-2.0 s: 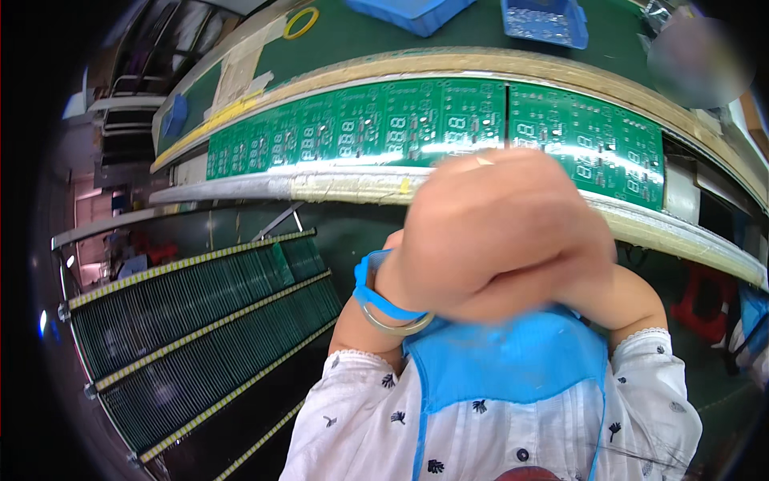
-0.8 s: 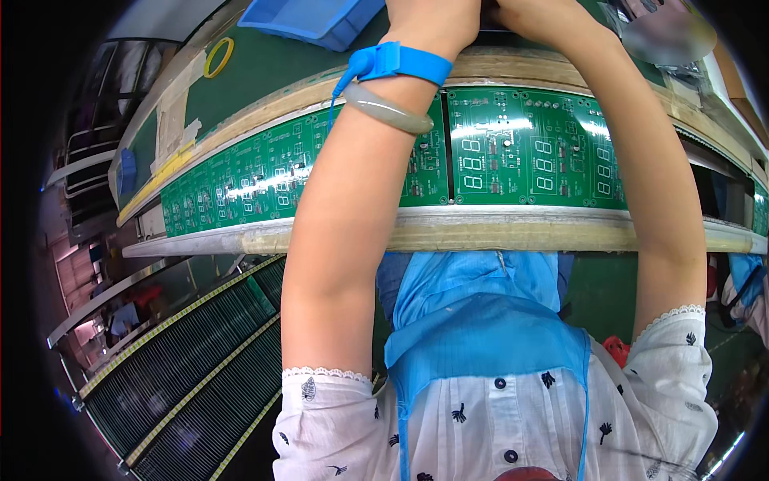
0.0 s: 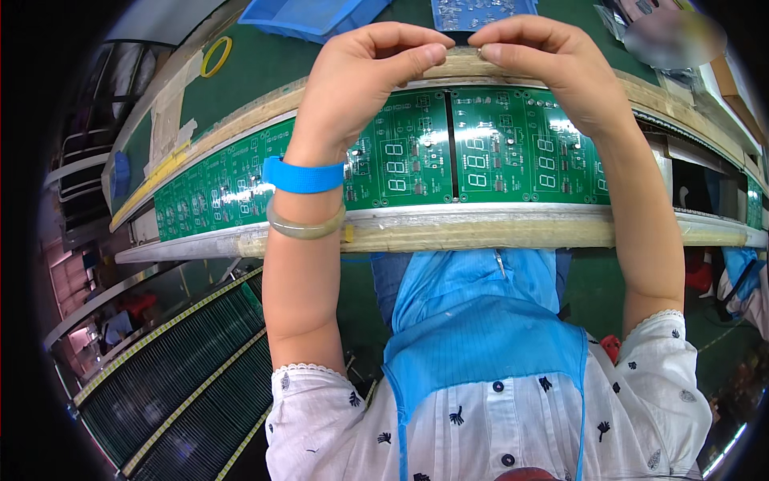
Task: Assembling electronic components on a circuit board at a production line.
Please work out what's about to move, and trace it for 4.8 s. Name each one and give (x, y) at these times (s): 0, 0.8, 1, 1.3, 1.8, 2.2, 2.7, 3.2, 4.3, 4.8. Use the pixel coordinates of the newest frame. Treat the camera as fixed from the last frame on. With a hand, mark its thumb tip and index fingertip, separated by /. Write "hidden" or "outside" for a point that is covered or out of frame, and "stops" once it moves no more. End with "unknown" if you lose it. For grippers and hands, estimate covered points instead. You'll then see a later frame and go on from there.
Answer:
green circuit board panel: (367, 154) (367, 154) (367, 154) (367, 154) (367, 154) (367, 154) (367, 154) (367, 154) (368, 148) (412, 148)
small clear LED: (449, 49) (442, 62) (441, 65) (443, 68) (442, 69) (448, 79) (458, 94) (464, 99) hidden hidden
small clear LED: (478, 51) (473, 81) (471, 93) (468, 97) (469, 95) (469, 95) hidden hidden hidden hidden
left hand: (440, 51)/(445, 40) (435, 64)/(439, 58) (434, 67)/(435, 62) (437, 73)/(437, 65) (437, 75)/(439, 63) (442, 81)/(444, 70) (452, 97)/(455, 84) (454, 100)/(457, 84) (360, 185)/(307, 166) (292, 74)/(264, 65)
right hand: (491, 53)/(477, 45) (485, 84)/(479, 73) (486, 96)/(478, 81) (483, 98)/(478, 89) (483, 97)/(477, 86) (484, 97)/(474, 80) (494, 83)/(487, 64) (494, 84)/(489, 64) (523, 5)/outside (498, 20)/(496, 4)

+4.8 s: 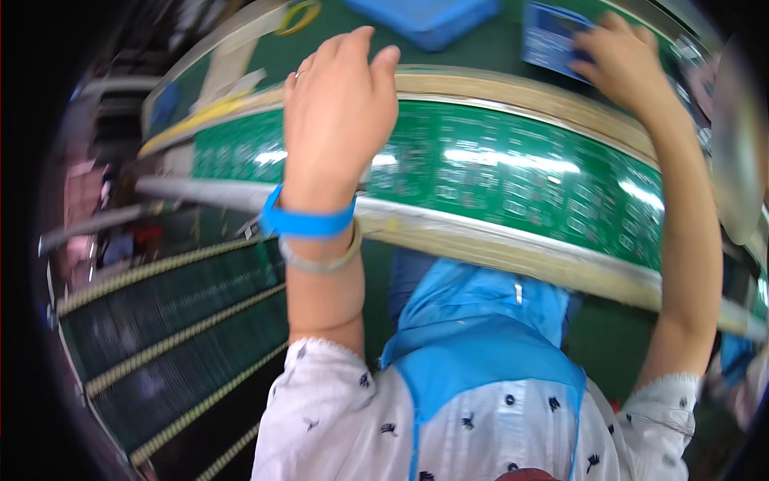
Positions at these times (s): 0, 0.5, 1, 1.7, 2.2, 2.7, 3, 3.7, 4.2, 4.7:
green circuit board panel: (255, 147) (255, 155) (312, 147) (301, 150) stops
narrow green circuit board: (207, 154) (207, 154) (207, 154) (220, 148) (236, 148) stops
small clear LED: hidden hidden hidden hidden hidden hidden hidden (615, 68) (617, 135) (613, 133)
small clear LED: hidden hidden hidden hidden hidden hidden hidden (636, 125) (628, 139) (625, 144)
left hand: (382, 62)/(353, 43) (215, 145)/(213, 164) (246, 141)/(238, 150) (229, 152)/(227, 165) (263, 144)/(245, 147) (550, 51)/(547, 36) (571, 68)/(570, 60) (605, 74)/(607, 67) (611, 135)/(617, 125) (605, 128)/(610, 124)
right hand: (580, 67)/(582, 51) (585, 62)/(579, 45) (581, 67)/(580, 60) (589, 70)/(585, 60) (561, 69)/(558, 63) (591, 46)/(582, 41) (653, 67)/(647, 60) (647, 132)/(639, 115) (637, 148)/(634, 130) (635, 150)/(636, 131)

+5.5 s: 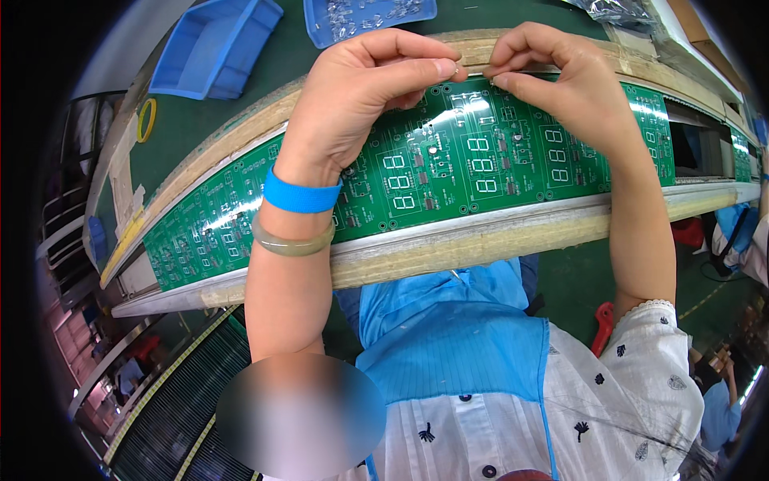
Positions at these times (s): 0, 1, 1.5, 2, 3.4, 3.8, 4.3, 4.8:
small clear LED: (460, 66) (461, 65) (471, 88) (475, 85) hidden hidden hidden hidden
small clear LED: hidden hidden hidden hidden hidden hidden (402, 32) (442, 65)
left hand: (444, 67)/(454, 54) (453, 70)/(453, 59) (465, 89)/(461, 75) (469, 89)/(463, 86) outside outside (386, 33)/(395, 21) (431, 73)/(434, 57)
right hand: (504, 79)/(499, 64) (503, 90)/(492, 75) (507, 75)/(495, 56) (507, 74)/(503, 57) outside outside/(412, 1) outside (485, 63)/(471, 38)

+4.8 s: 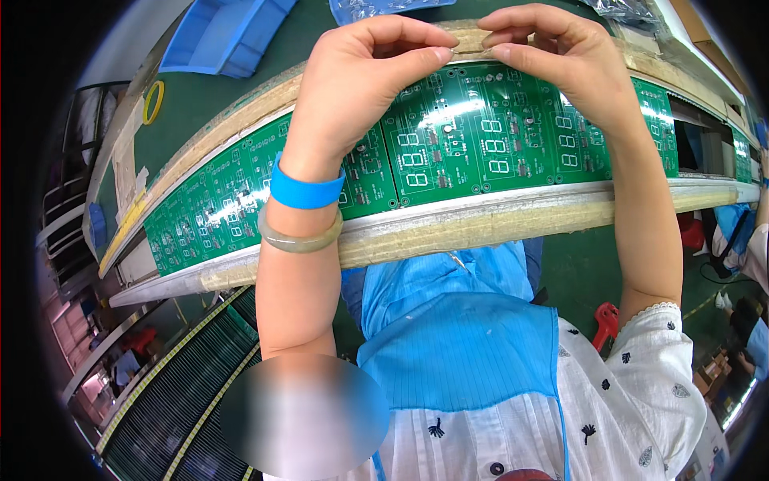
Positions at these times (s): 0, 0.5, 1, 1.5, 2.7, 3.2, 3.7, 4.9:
small clear LED: (454, 49) (464, 57) (458, 64) (459, 67) (468, 73) (474, 74) hidden hidden
small clear LED: (488, 48) (493, 61) (481, 73) (478, 75) hidden hidden hidden hidden
left hand: (444, 56)/(447, 42) (454, 62)/(455, 51) (451, 68)/(454, 55) (452, 71)/(456, 55) (456, 74)/(463, 61) (463, 74)/(466, 62) (365, 0)/outside outside
right hand: (496, 49)/(482, 26) (510, 69)/(499, 35) (497, 77)/(469, 50) (496, 74)/(462, 41) (496, 71)/(486, 33) (498, 63)/(488, 29) outside outside

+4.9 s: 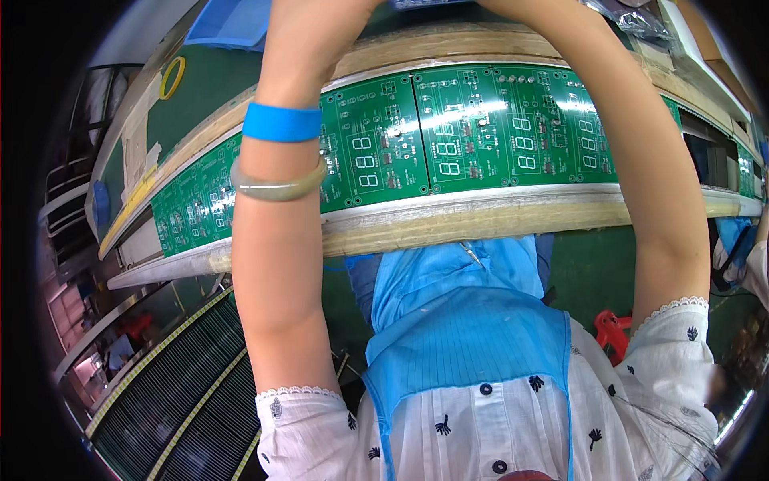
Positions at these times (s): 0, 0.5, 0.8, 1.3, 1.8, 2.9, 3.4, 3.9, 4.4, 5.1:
small clear LED: hidden (419, 32) (422, 44) (425, 49) (432, 60) (438, 69) (441, 69) (442, 76) stops
small clear LED: hidden (453, 14) (455, 34) (461, 48) (456, 73) stops
left hand: outside (401, 32)/(405, 23) (406, 41)/(409, 33) (418, 49)/(418, 42) (425, 61)/(423, 57) (427, 72)/(424, 68) (431, 72)/(429, 62) (434, 75)/(434, 65) unknown
right hand: outside (460, 11)/(453, 3) (464, 32)/(456, 28) (472, 47)/(461, 39) (466, 68)/(459, 49) (473, 79)/(465, 63) (468, 78)/(455, 58) (472, 77)/(460, 54) stops

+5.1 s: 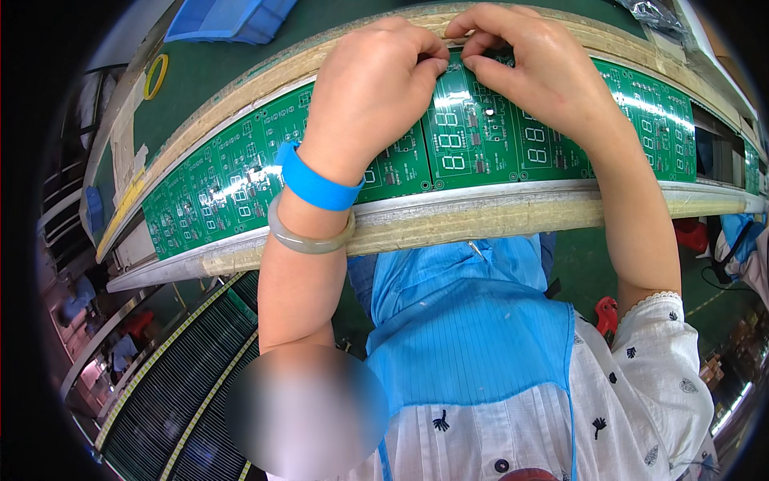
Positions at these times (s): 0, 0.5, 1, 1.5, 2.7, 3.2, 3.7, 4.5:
small clear LED: hidden hidden hidden hidden (391, 13) (397, 25) (406, 32) (399, 45)
small clear LED: hidden hidden hidden hidden outside (433, 17) (438, 30) (432, 65)
left hand: (439, 62)/(438, 54) outside outside outside (376, 18)/(384, 3) (382, 28)/(385, 17) (392, 37)/(390, 30) (392, 48)/(391, 43)
right hand: (476, 60)/(464, 35) outside outside outside outside (443, 13)/(431, 6) (468, 35)/(458, 23) (453, 65)/(439, 53)

